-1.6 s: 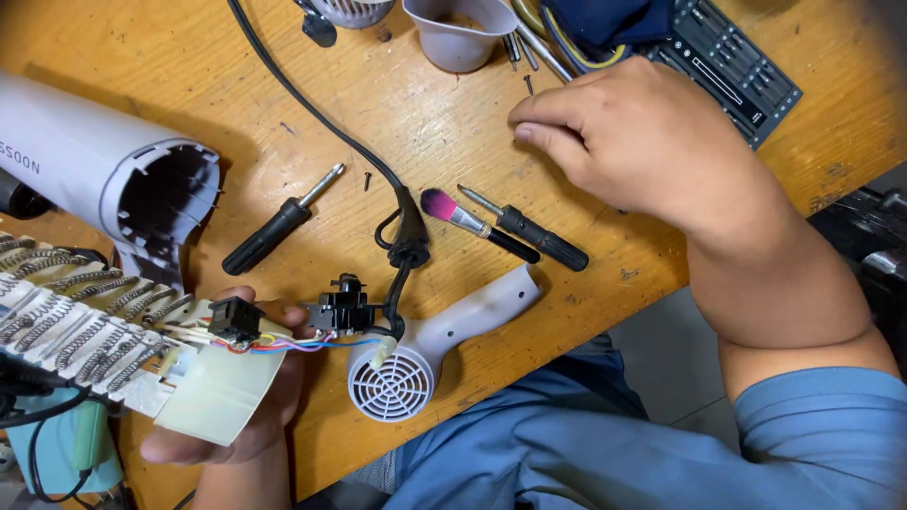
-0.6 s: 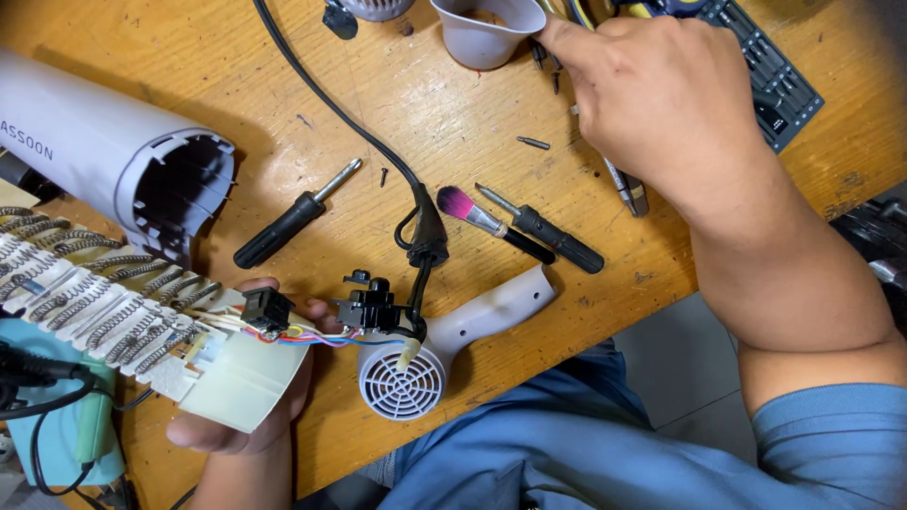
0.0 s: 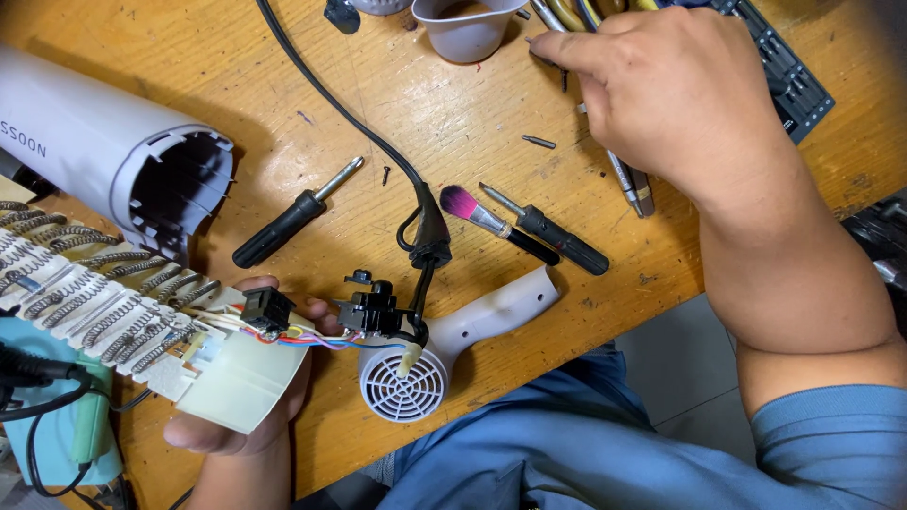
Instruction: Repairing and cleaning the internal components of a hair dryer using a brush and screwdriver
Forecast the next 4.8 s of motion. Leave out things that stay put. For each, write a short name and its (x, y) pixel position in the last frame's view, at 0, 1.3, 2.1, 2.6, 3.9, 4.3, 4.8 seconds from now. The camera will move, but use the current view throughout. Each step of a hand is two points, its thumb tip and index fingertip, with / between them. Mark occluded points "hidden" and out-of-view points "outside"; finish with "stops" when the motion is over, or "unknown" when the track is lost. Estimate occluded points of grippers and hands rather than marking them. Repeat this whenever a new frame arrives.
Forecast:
hair dryer heating coil and fan assembly: (135, 320) (74, 296) (79, 359) (58, 339) (216, 360) (244, 348) (263, 383)
dark gray pen-style precision screwdriver: hidden (607, 63) (316, 429) (295, 322) (357, 297) (430, 241) (372, 430)
left hand: (173, 440)/(271, 283) (124, 415)/(234, 280) (165, 409)/(289, 288) (192, 360)/(245, 287) (302, 345)/(200, 278) (307, 300)/(130, 279) (310, 310)/(135, 308)
right hand: (593, 73)/(539, 40) (561, 53)/(594, 59) (365, 371)/(358, 363) (333, 376)/(324, 336) (355, 283)/(361, 254) (380, 284)/(330, 206) (309, 416)/(299, 388)

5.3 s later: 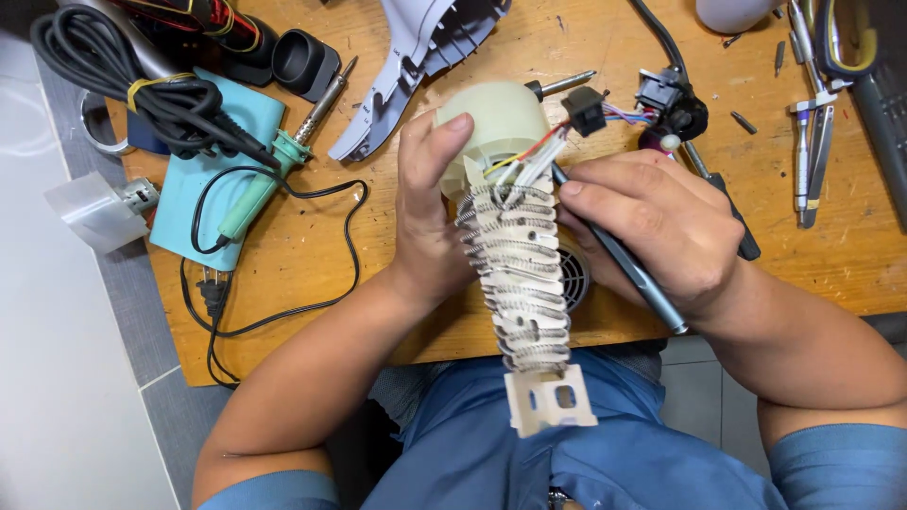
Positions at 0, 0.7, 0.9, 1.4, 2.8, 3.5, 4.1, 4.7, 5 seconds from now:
hair dryer heating coil and fan assembly: (517, 241) (516, 237) (514, 231) (434, 72) (470, 117) (463, 110) (459, 129) (454, 126) (454, 123)
dark gray pen-style precision screwdriver: (621, 252) (651, 280) (805, 204) (741, 225) (713, 249) (688, 337) (651, 335) (632, 323) (637, 316)
left hand: (514, 189)/(457, 132) (525, 196)/(448, 124) (520, 186)/(450, 114) (438, 147)/(480, 122) (460, 186)/(540, 169) (432, 179)/(539, 164) (423, 202)/(553, 192) (429, 198)/(545, 180) (442, 196)/(539, 172)
right hand: (563, 212)/(567, 193) (602, 256)/(603, 230) (810, 218)/(801, 174) (691, 240)/(689, 193) (643, 235)/(643, 201) (641, 328)/(660, 292) (608, 332)/(614, 304) (595, 319)/(582, 299) (591, 320)/(578, 290)

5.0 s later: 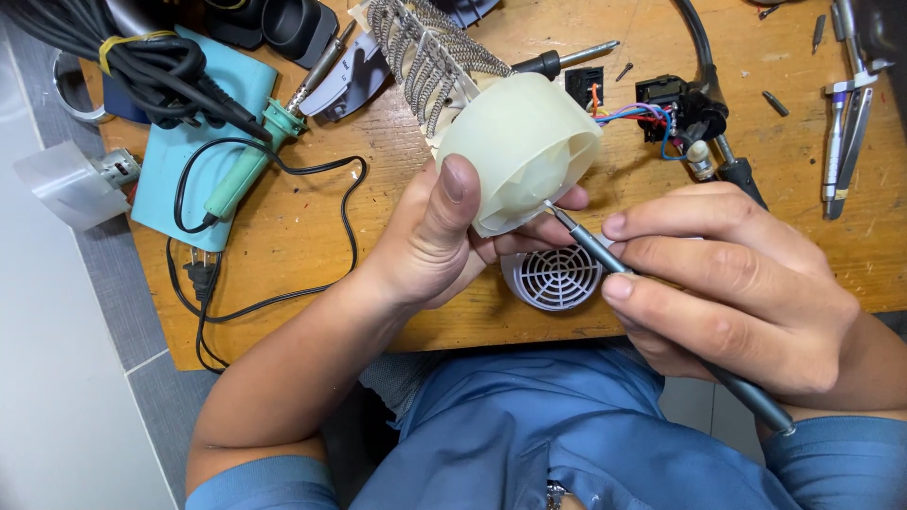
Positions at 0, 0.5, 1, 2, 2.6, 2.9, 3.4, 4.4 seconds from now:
hair dryer heating coil and fan assembly: (468, 93) (465, 87) (461, 88) (476, 95) (489, 98) (494, 102) (499, 110) (501, 99)
dark gray pen-style precision screwdriver: (669, 317) (658, 312) (675, 324) (701, 303) (680, 292) (725, 283) (739, 295) (732, 310)
left hand: (454, 177)/(557, 153) (460, 175)/(549, 150) (447, 185)/(543, 142) (472, 189)/(551, 146) (505, 179)/(553, 165) (514, 186)/(560, 172) (523, 193)/(560, 193) (494, 180)/(559, 172)
right hand: (616, 319)/(604, 286) (611, 306)/(594, 276) (620, 317)/(614, 284) (640, 295)/(656, 254) (624, 274)/(636, 240) (653, 254)/(657, 218) (681, 271)/(672, 235) (672, 285)/(667, 245)

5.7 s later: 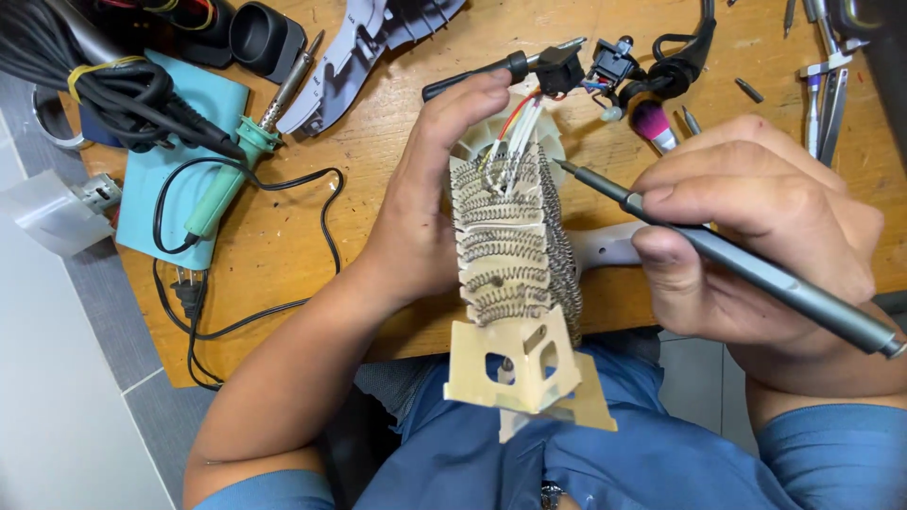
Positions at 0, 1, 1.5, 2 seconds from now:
hair dryer heating coil and fan assembly: (513, 248) (509, 277) stops
dark gray pen-style precision screwdriver: (731, 258) (654, 261) (626, 255) (617, 253)
left hand: (535, 201)/(499, 101) (500, 177)/(462, 118) (492, 167)/(458, 111) (493, 168)/(460, 111)
right hand: (639, 226)/(659, 196) (578, 240)/(612, 224) (588, 258)/(611, 229) (588, 241)/(603, 221)

